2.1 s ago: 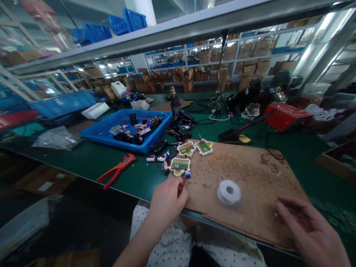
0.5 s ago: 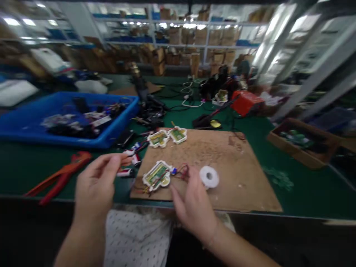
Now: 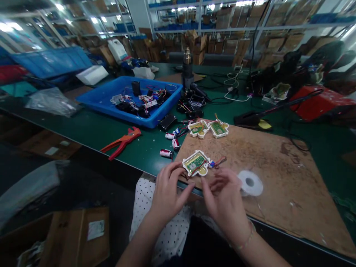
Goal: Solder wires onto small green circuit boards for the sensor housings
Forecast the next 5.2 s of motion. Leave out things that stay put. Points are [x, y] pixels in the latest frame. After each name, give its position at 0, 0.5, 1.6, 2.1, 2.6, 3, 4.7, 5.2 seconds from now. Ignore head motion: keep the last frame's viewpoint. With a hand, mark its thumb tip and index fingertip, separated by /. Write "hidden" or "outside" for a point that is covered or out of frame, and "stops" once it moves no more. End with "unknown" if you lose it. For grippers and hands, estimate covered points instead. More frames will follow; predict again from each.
white sensor housing with circuit board and wires: [196, 163] [193, 164] [208, 168] [207, 165] [207, 165] [207, 165] [217, 179] [216, 182]
small green circuit board: hidden hidden hidden hidden hidden [263, 193] [244, 185] [244, 185]
left hand: [189, 182]/[186, 172] [185, 170]/[192, 168] [217, 183]/[210, 161] unknown
right hand: [205, 181]/[213, 172] [196, 172]/[199, 167] outside outside outside [272, 196]/[267, 196] [281, 182]/[282, 179] [278, 181]/[282, 179]

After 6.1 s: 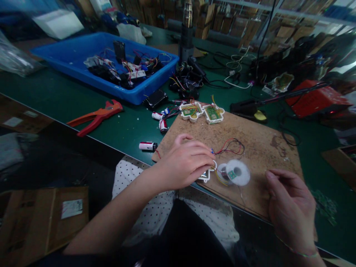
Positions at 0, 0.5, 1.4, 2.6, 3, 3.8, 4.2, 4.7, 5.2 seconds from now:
white sensor housing with circuit board and wires: [205, 169] [204, 160] [211, 170] [215, 179] stops
black and red soldering iron: [295, 93] [295, 93] [341, 105] [314, 193] [312, 193] [305, 193] [303, 193] stops
left hand: [210, 166]/[214, 167] [222, 170]/[223, 170] [226, 177]/[230, 181] [227, 179]/[231, 185] stops
right hand: [266, 173]/[269, 173] [269, 174]/[270, 172] [315, 98]/[298, 109] [300, 176]/[296, 189] [297, 177]/[295, 188] [286, 179]/[287, 189] stops

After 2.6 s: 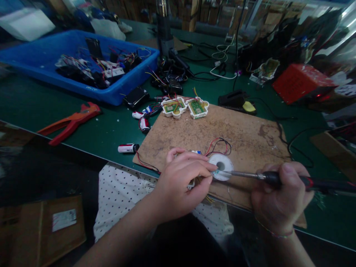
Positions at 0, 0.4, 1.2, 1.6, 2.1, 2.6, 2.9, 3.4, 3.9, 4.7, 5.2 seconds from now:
black and red soldering iron: [295, 182] [290, 181] [281, 181] [277, 180] [275, 179] [274, 179] [274, 179] [274, 180] [285, 179] [252, 170] [235, 178]
left hand: [208, 175]/[210, 182] [207, 175]/[209, 182] [208, 175]/[210, 182] [206, 175]/[208, 181] [206, 175]/[210, 182] [206, 175]/[210, 182] [206, 175]/[209, 182] [206, 175]/[209, 181] [206, 175]/[209, 181] [186, 166]/[193, 164] [188, 173]/[194, 173]
right hand: [281, 165]/[279, 179] [278, 167]/[277, 178] [268, 169]/[270, 180] [267, 169]/[268, 179] [266, 168]/[269, 179] [267, 169]/[269, 180] [270, 170]/[272, 180] [270, 170]/[272, 181] [267, 167]/[275, 159] [216, 174]/[251, 142] [215, 174]/[250, 142]

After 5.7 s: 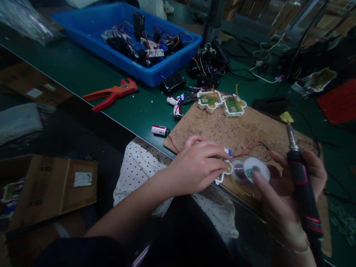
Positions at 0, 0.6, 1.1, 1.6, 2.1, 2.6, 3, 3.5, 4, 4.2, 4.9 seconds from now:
white sensor housing with circuit board and wires: [220, 171] [220, 170] [221, 171] [221, 171] [221, 171] [221, 171] [222, 164] [232, 172] stops
black and red soldering iron: [301, 182] [301, 182] [301, 182] [301, 183] [302, 183] [301, 183] [303, 185] [303, 189] [305, 189] stops
left hand: [224, 170]/[229, 170] [223, 169]/[230, 169] [224, 169]/[231, 172] [225, 170]/[231, 171] [224, 170]/[232, 172] [224, 169]/[228, 170] [238, 168]/[240, 168] [244, 174]/[247, 178] stops

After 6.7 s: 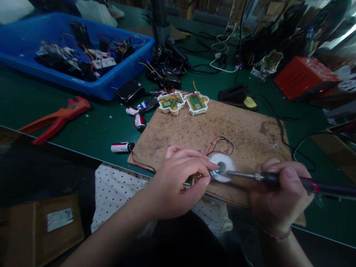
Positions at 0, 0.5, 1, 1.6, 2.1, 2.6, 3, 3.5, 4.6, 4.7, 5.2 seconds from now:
black and red soldering iron: [295, 183] [290, 183] [289, 183] [288, 183] [288, 183] [289, 183] [288, 183] [288, 183] [311, 184] [295, 187] [260, 176]
right hand: [282, 171]/[273, 178] [272, 172]/[269, 179] [270, 172]/[267, 178] [271, 171]/[266, 178] [272, 172]/[267, 178] [273, 171]/[268, 178] [270, 172]/[266, 178] [272, 171]/[267, 179] [303, 171]/[298, 163] [265, 167]/[286, 157] [218, 174]/[252, 146]

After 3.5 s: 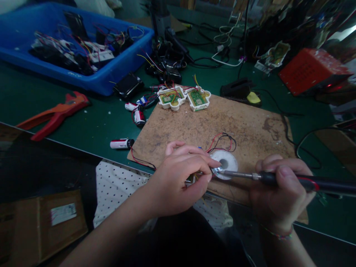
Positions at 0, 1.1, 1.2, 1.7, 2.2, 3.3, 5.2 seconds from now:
white sensor housing with circuit board and wires: [191, 177] [191, 177] [191, 177] [191, 177] [184, 168] [180, 170] [191, 170]
black and red soldering iron: [295, 182] [320, 182] [302, 186] [264, 174] [263, 177] [259, 177] [296, 179]
left hand: [206, 172]/[209, 180] [206, 173]/[209, 180] [207, 173]/[209, 180] [208, 175]/[209, 181] [183, 177]/[188, 182] [186, 169]/[192, 168] [208, 174]/[210, 180]
right hand: [277, 169]/[272, 176] [312, 169]/[305, 160] [271, 165]/[293, 155] [220, 172]/[256, 143] [219, 173]/[258, 144] [218, 174]/[257, 146] [263, 165]/[299, 142]

